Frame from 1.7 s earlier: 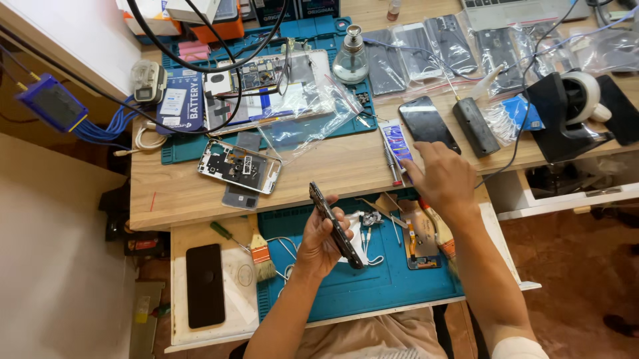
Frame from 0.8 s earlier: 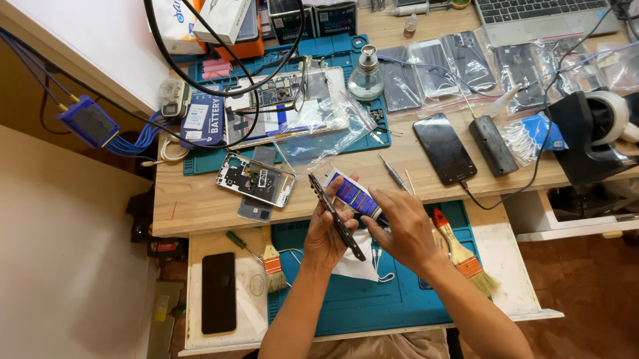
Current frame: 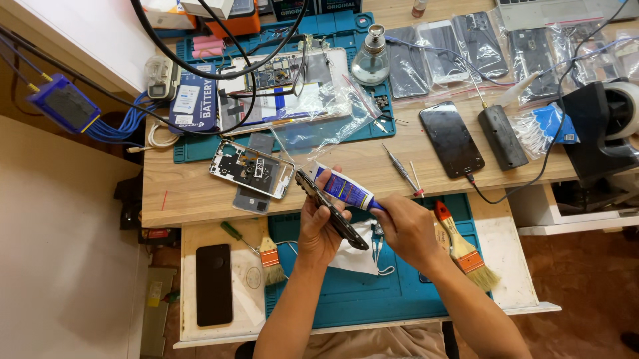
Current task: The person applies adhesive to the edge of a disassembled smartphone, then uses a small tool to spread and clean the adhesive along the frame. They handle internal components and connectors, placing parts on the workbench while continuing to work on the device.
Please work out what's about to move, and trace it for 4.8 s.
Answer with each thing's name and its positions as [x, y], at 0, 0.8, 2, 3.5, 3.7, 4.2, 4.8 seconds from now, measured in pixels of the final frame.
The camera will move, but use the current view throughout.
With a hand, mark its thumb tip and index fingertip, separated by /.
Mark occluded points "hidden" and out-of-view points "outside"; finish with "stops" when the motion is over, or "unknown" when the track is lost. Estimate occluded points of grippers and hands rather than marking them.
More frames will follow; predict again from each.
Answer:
black disassembled smartphone: [332, 210] [331, 211] [350, 236] [359, 234] [362, 235] stops
blue and white adhesive tube: [344, 189] [341, 189] [364, 208] [428, 220] [431, 231] [428, 225] [424, 224]
small blue tube cap: [376, 206] [374, 206] [422, 164] stops
left hand: [327, 210]/[327, 171] [327, 211]/[322, 171] [354, 239]/[360, 183] [359, 228]/[362, 211] [361, 231]/[366, 213] stops
right hand: [373, 208]/[372, 205] [377, 209]/[376, 204] [372, 230]/[370, 186] [401, 225]/[404, 210] [396, 234]/[402, 217] [398, 226]/[400, 213] [397, 224]/[400, 213]

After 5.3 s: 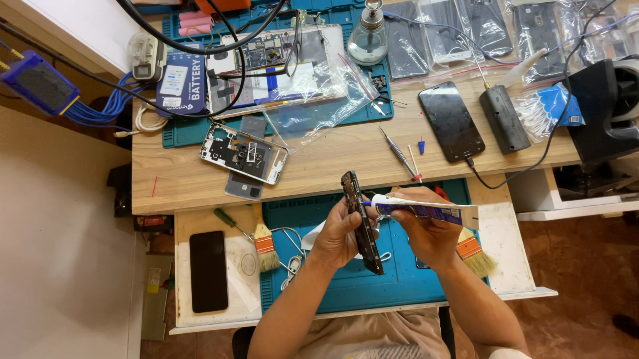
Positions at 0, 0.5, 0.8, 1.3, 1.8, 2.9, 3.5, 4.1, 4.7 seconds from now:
blue and white adhesive tube: [422, 210] [423, 209] [423, 210] [422, 213] [422, 212] [424, 212] [428, 209] [428, 192] [419, 203]
right hand: [395, 209]/[397, 200] [394, 208]/[396, 199] [396, 208]/[397, 201] [393, 210]/[394, 202] [394, 211]/[394, 201] [396, 213]/[397, 203] [399, 210]/[401, 203] [407, 199]/[406, 195] [392, 208]/[391, 200]

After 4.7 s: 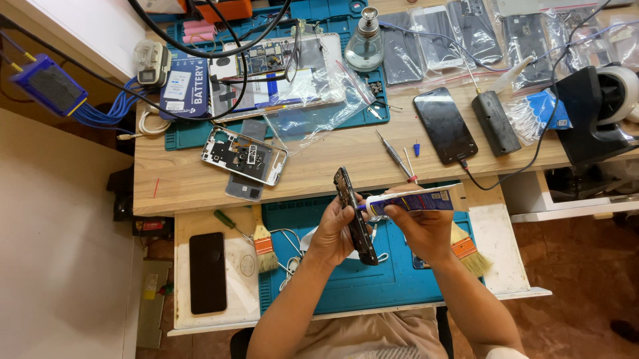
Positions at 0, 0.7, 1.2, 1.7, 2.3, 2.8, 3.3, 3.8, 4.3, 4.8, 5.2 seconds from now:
black disassembled smartphone: [355, 216] [355, 217] [352, 223] [338, 217] [324, 208] [324, 206] [325, 206] stops
blue and white adhesive tube: [414, 201] [420, 201] [389, 175] [347, 186] [318, 177] stops
small blue tube cap: [416, 150] [416, 150] [416, 150] [420, 151] [375, 202] [361, 204] stops
left hand: [354, 211]/[358, 198] [354, 210]/[358, 197] [352, 219]/[358, 191] [332, 215]/[345, 177] [323, 208]/[319, 169] [325, 206]/[315, 170] [325, 205]/[315, 171] [328, 207]/[318, 171] [333, 206]/[318, 170] stops
right hand: [389, 207]/[387, 199] [394, 205]/[396, 196] [388, 195]/[395, 171] [421, 150]/[429, 143] [376, 202]/[369, 193] [362, 206]/[358, 203] [362, 206]/[358, 203] [364, 205]/[363, 199] [365, 203]/[361, 198] [368, 201]/[364, 195] [366, 202]/[361, 200]

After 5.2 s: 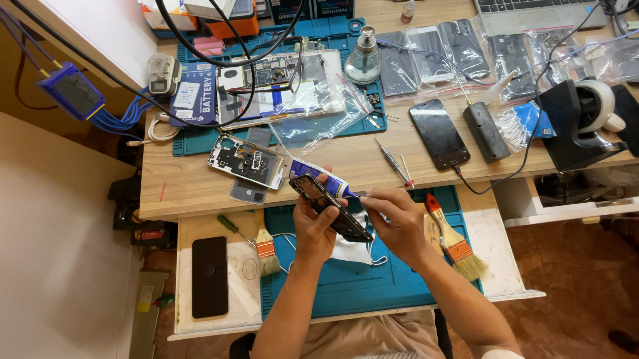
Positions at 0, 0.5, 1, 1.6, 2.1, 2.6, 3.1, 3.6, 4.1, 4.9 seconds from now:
black disassembled smartphone: [332, 208] [338, 212] [343, 214] [340, 211] [340, 211] [344, 208] [359, 209] [363, 205] [358, 209] [357, 211]
blue and white adhesive tube: [321, 178] [330, 181] [337, 182] [425, 131] [412, 137] stops
small blue tube cap: [360, 198] [359, 199] [365, 199] [442, 155] [428, 165] stops
left hand: [338, 208]/[321, 175] [346, 212]/[331, 176] [351, 213]/[336, 176] [343, 210]/[339, 189] [343, 210]/[338, 191] [350, 209]/[335, 194] [321, 200]/[334, 180] [339, 205]/[333, 181] [344, 206]/[329, 194] [344, 203]/[328, 197]
right hand: [366, 202]/[362, 199] [359, 203]/[362, 197] [365, 199]/[373, 204] [440, 154]/[447, 159] [421, 164]/[431, 162] [354, 224]/[357, 198] [369, 213]/[369, 192] [372, 210]/[368, 198] [365, 213]/[360, 205] [363, 215]/[359, 206]

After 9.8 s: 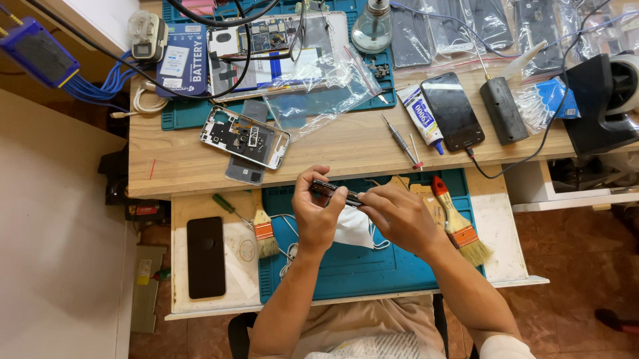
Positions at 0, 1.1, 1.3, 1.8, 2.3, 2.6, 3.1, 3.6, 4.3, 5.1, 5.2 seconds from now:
left hand: [345, 189]/[326, 184] [330, 188]/[314, 184] [330, 188]/[314, 184] [320, 186]/[303, 181] [348, 195]/[327, 190] [351, 197]/[331, 192] [353, 197]/[333, 192] stops
right hand: [361, 208]/[359, 197] [446, 159]/[400, 161] [430, 164]/[401, 159] [437, 162]/[429, 191] [365, 213]/[362, 208] [364, 209]/[361, 209] stops

